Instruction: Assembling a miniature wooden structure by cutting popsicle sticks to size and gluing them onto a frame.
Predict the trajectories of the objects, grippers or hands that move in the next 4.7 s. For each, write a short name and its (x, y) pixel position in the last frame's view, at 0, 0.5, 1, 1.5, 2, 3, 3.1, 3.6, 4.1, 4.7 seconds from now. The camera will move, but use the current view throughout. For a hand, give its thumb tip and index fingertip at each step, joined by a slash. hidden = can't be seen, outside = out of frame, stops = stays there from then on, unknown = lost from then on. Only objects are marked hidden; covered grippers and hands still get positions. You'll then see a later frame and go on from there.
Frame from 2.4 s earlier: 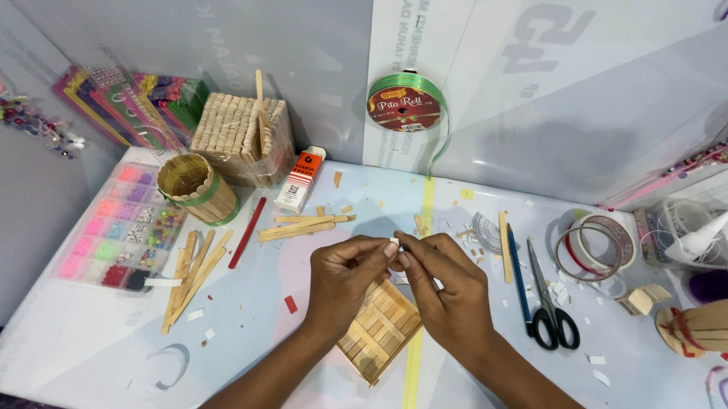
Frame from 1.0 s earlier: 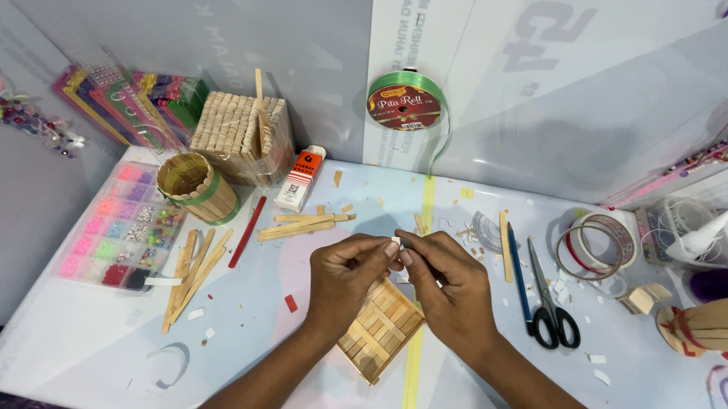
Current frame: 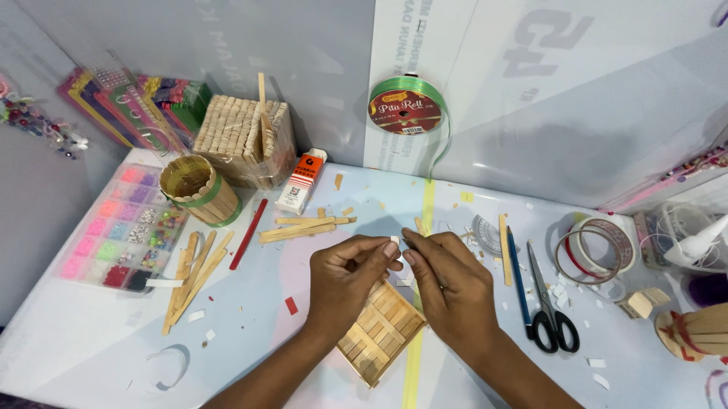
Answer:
yellow and clear craft knife: hidden hidden hidden hidden hidden hidden (455, 252) (488, 284) (469, 279) (472, 279)
left hand: (392, 248)/(399, 247) (395, 252)/(400, 246) (397, 255)/(403, 248) (399, 260)/(402, 247) (400, 265)/(402, 244) (386, 243)/(386, 230) (380, 239)/(379, 221) (370, 239)/(377, 228) (370, 248)/(379, 234) (372, 250)/(379, 236)
right hand: (410, 256)/(408, 228) (411, 255)/(407, 232) (412, 253)/(407, 235) (412, 254)/(409, 249) (409, 258)/(406, 250) (444, 238)/(433, 223) (439, 255)/(431, 244) (415, 307)/(407, 308) (414, 304)/(411, 316) (402, 300)/(398, 307)

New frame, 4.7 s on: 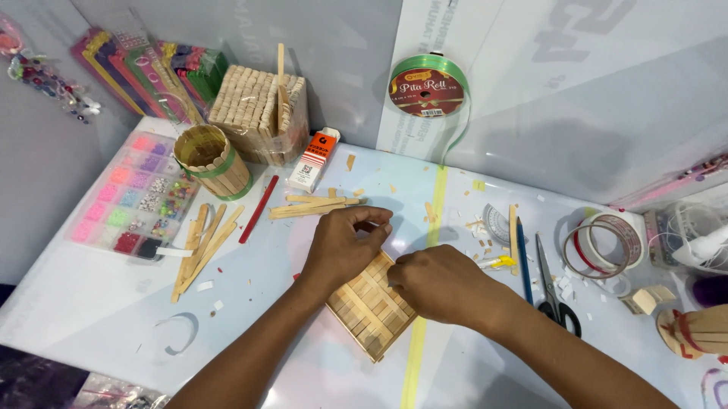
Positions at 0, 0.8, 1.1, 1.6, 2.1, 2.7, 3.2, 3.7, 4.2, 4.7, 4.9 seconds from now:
yellow and clear craft knife: (482, 265) (481, 264) (477, 268) (475, 268) (425, 279) (450, 283) (477, 288) (472, 285) (463, 288) stops
small wooden piece with tape on one side: hidden hidden hidden hidden hidden (411, 240) (413, 253) (418, 255) (419, 255) (413, 250) (411, 251)
left hand: (384, 230)/(391, 217) (383, 234)/(392, 222) (384, 235)/(392, 223) (381, 239)/(388, 230) (377, 201)/(380, 191) (410, 243)/(421, 242) (417, 259)/(416, 244) (420, 263)/(419, 247) (421, 263)/(422, 248) (412, 259)/(415, 244) (412, 262)/(414, 241)
right hand: (410, 281)/(406, 289) (408, 292)/(406, 290) (405, 291)/(405, 288) (405, 287)/(397, 279) (396, 272)/(396, 274) (416, 248)/(421, 253) (431, 260)/(438, 237) (430, 257)/(430, 248) (426, 250)/(432, 252) (422, 247)/(426, 252) (423, 249)/(429, 242)

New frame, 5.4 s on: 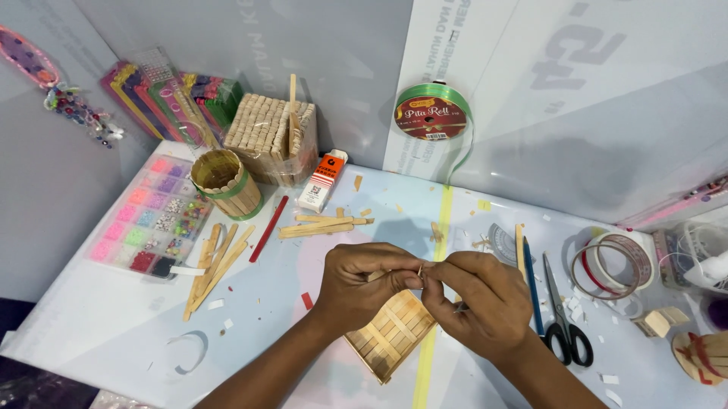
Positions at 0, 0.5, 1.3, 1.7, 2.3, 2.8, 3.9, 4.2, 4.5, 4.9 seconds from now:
woven popsicle-stick tray: (387, 329) (387, 329) (387, 329) (387, 329) (387, 329) (387, 329) (387, 329) (376, 322) (396, 319) (447, 320)
yellow and clear craft knife: (461, 307) (457, 307) (480, 303) (480, 287) (508, 298) stops
small wooden piece with tape on one side: (420, 272) (416, 266) (374, 224) (364, 216) (401, 254) (401, 254) (423, 256) hidden hidden hidden
left hand: (420, 281)/(422, 263) (416, 276)/(417, 259) (372, 230)/(384, 219) (363, 220)/(374, 210) (400, 260)/(412, 256) (401, 258)/(415, 254) (403, 251)/(412, 221) (379, 255)/(388, 250) (382, 257)/(389, 259) (402, 277)/(406, 276)
right hand: (428, 266)/(432, 266) (426, 263)/(429, 268) (452, 267)/(452, 273) (464, 286)/(466, 276) (416, 274)/(411, 256) (408, 270)/(411, 253) (433, 266)/(428, 269) (403, 320)/(402, 326) (417, 304)/(416, 307) (432, 305)/(428, 301)

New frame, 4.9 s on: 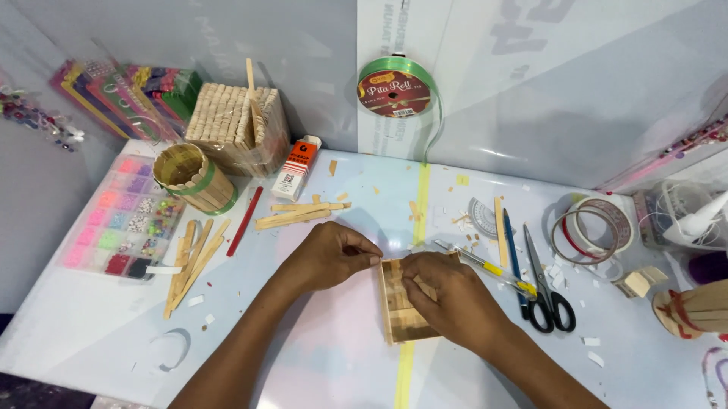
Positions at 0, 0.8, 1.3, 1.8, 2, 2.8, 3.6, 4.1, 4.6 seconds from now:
small wooden piece with tape on one side: hidden (398, 293) (401, 292) (399, 292) (398, 292) (396, 292) (397, 290) (405, 276) (401, 265)
left hand: (378, 258)/(383, 258) (386, 301)/(385, 247) (393, 297)/(398, 254) (384, 268)/(400, 254) (386, 262)/(397, 255) (396, 250)/(391, 260) stops
right hand: (408, 284)/(405, 281) (410, 295)/(407, 295) (411, 295)/(411, 295) (409, 294)/(410, 295) (409, 296)/(409, 295) (407, 294)/(407, 294) (408, 294)/(405, 293) (416, 278)/(416, 284) (410, 271)/(406, 278)

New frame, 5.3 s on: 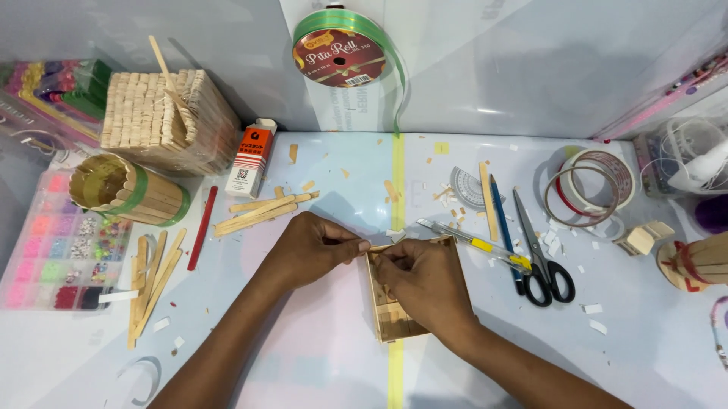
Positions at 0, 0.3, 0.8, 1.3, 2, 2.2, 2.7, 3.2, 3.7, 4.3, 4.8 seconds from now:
right hand: (383, 264)/(382, 268) (383, 262)/(383, 268) (380, 262)/(376, 266) (384, 259)/(381, 263) (384, 263)/(382, 267) (379, 264)/(375, 267) (374, 262)/(370, 265) (374, 258)/(368, 259) stops

